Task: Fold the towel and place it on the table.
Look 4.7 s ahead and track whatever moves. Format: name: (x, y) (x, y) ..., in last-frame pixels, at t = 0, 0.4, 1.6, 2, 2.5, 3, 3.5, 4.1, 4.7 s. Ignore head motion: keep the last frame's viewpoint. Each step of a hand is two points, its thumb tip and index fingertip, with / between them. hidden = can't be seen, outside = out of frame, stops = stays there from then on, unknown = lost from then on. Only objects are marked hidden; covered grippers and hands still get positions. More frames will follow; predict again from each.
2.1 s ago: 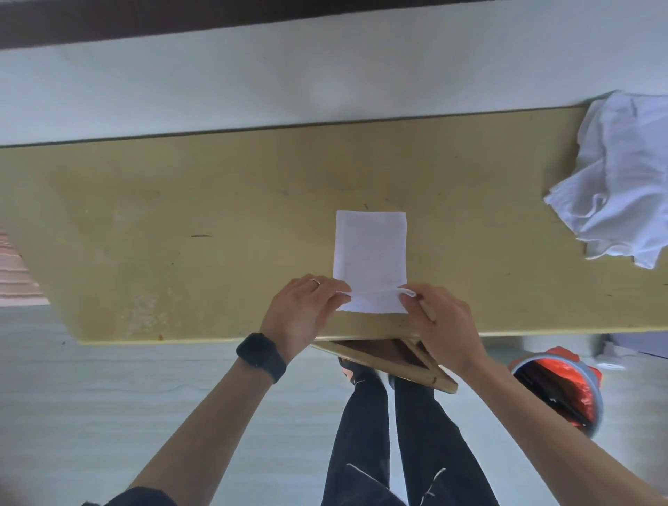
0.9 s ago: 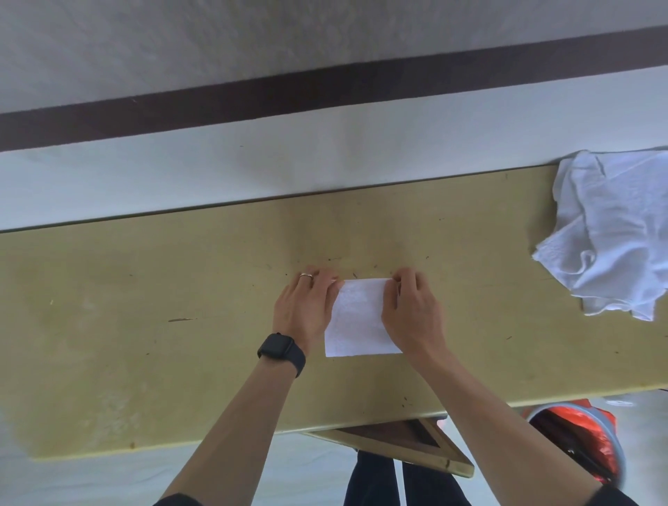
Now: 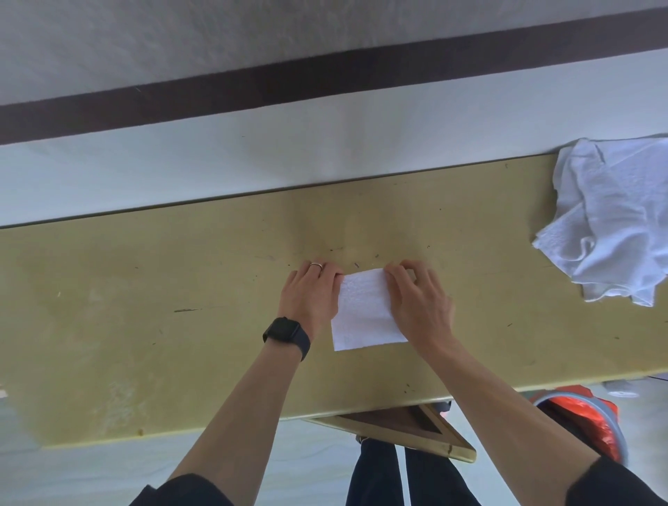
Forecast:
white towel: (367, 309) (372, 340) (370, 420) hidden hidden hidden hidden hidden hidden
left hand: (330, 280)/(334, 280) (329, 318)/(321, 306) (276, 389)/(282, 427) unknown
right hand: (398, 280)/(392, 276) (409, 312)/(415, 292) (460, 360)/(443, 365) unknown

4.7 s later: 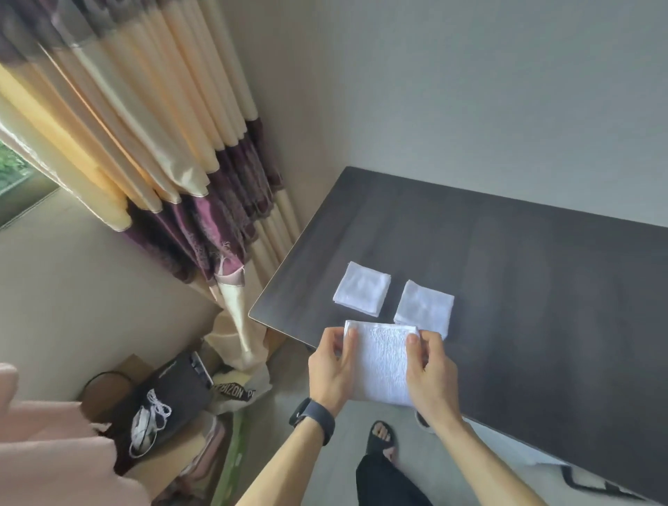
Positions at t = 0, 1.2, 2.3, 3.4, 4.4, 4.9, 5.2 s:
white towel: (380, 362) (361, 282) (364, 287) hidden hidden hidden hidden
left hand: (352, 327)/(354, 343) (352, 259)/(347, 265) (357, 283)/(361, 267) unknown
right hand: (413, 337)/(410, 346) (387, 272)/(385, 281) (374, 280)/(386, 270) unknown

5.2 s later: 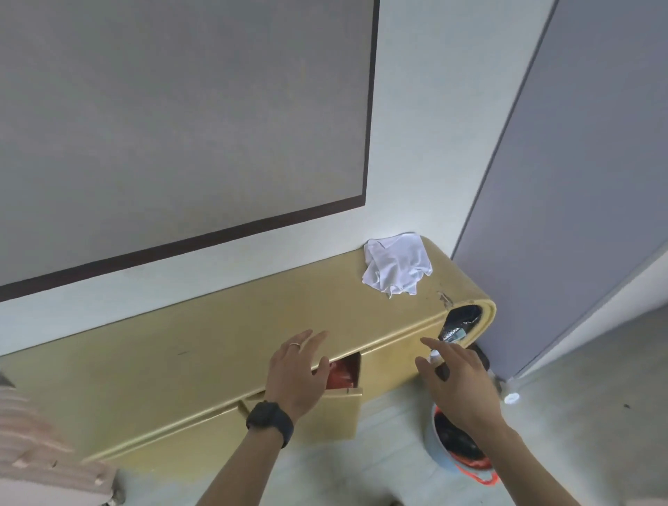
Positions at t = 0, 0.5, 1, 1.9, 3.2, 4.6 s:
white towel: (397, 263) (397, 263) (392, 264) (383, 242) (284, 257) (307, 335)
left hand: (324, 356)/(324, 328) (333, 309)/(328, 294) (345, 315)/(335, 299) (362, 234)/(356, 220) (242, 281)/(247, 274) (262, 329)/(265, 328)
right hand: (419, 362)/(422, 339) (392, 288)/(394, 281) (387, 293)/(389, 290) (380, 225)/(376, 224) (324, 254)/(321, 252) (332, 303)/(327, 304)

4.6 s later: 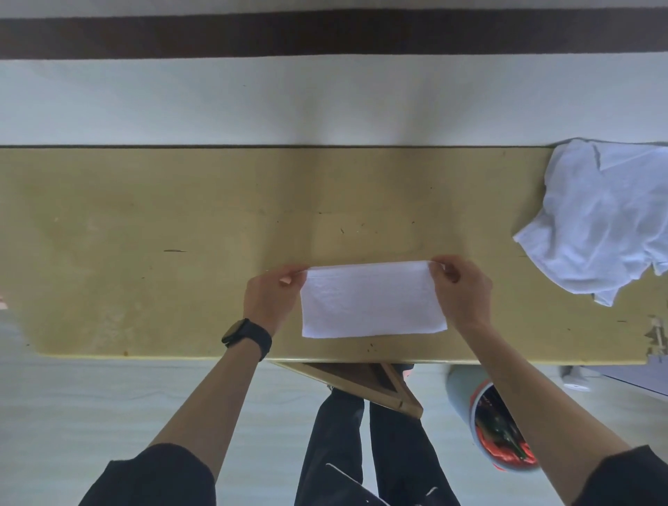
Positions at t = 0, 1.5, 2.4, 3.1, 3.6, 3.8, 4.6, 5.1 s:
white towel: (372, 299) (363, 300) (363, 275) (367, 305) (369, 276) (369, 272) (370, 269) (367, 277)
left hand: (301, 269)/(307, 265) (334, 268)/(334, 268) (346, 338)/(348, 306) (331, 363)/(339, 357) (350, 249)/(347, 245) (349, 239)/(349, 237) (349, 252)/(341, 230) (359, 284)/(351, 244)
right hand: (439, 267)/(430, 263) (400, 263)/(396, 258) (381, 340)/(388, 300) (395, 367)/(389, 345) (398, 255)/(397, 255) (404, 245)/(402, 249) (404, 257)/(415, 248) (381, 280)/(398, 250)

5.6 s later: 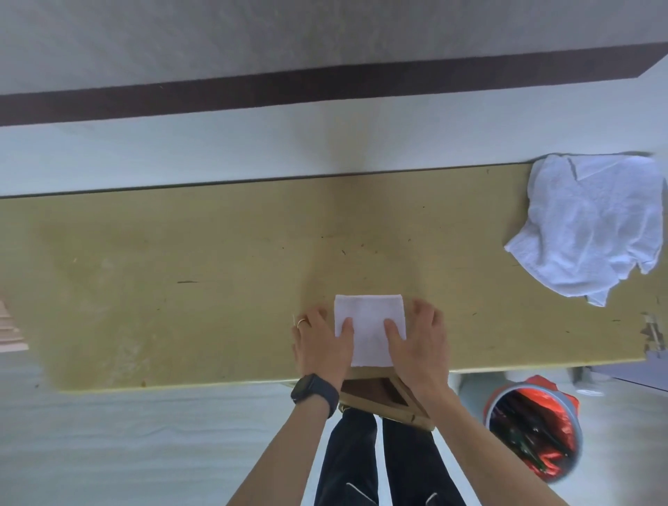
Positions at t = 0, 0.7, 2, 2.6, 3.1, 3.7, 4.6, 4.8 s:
white towel: (369, 330) (367, 327) hidden hidden hidden hidden outside outside
left hand: (345, 318)/(320, 310) (338, 319)/(339, 320) unknown
right hand: (392, 320)/(415, 305) (397, 312)/(399, 313) unknown

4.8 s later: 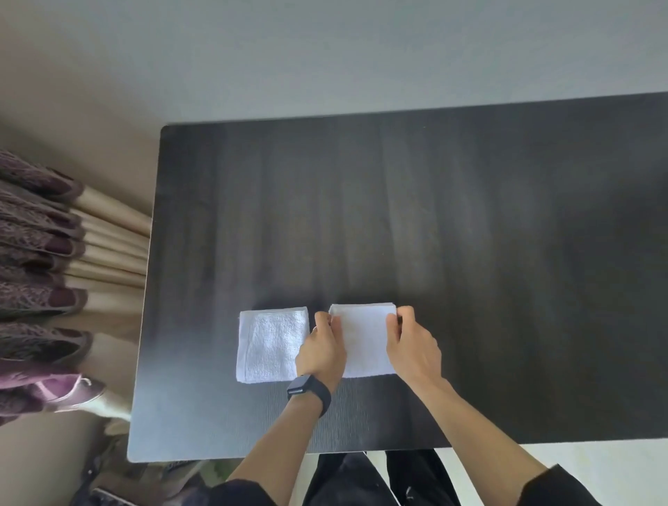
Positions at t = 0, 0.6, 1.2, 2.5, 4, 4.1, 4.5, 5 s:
left hand: (332, 316)/(330, 325) (356, 335)/(344, 303) (368, 346)/(357, 312) unknown
right hand: (396, 314)/(398, 321) (383, 330)/(387, 302) (409, 359)/(414, 328) unknown

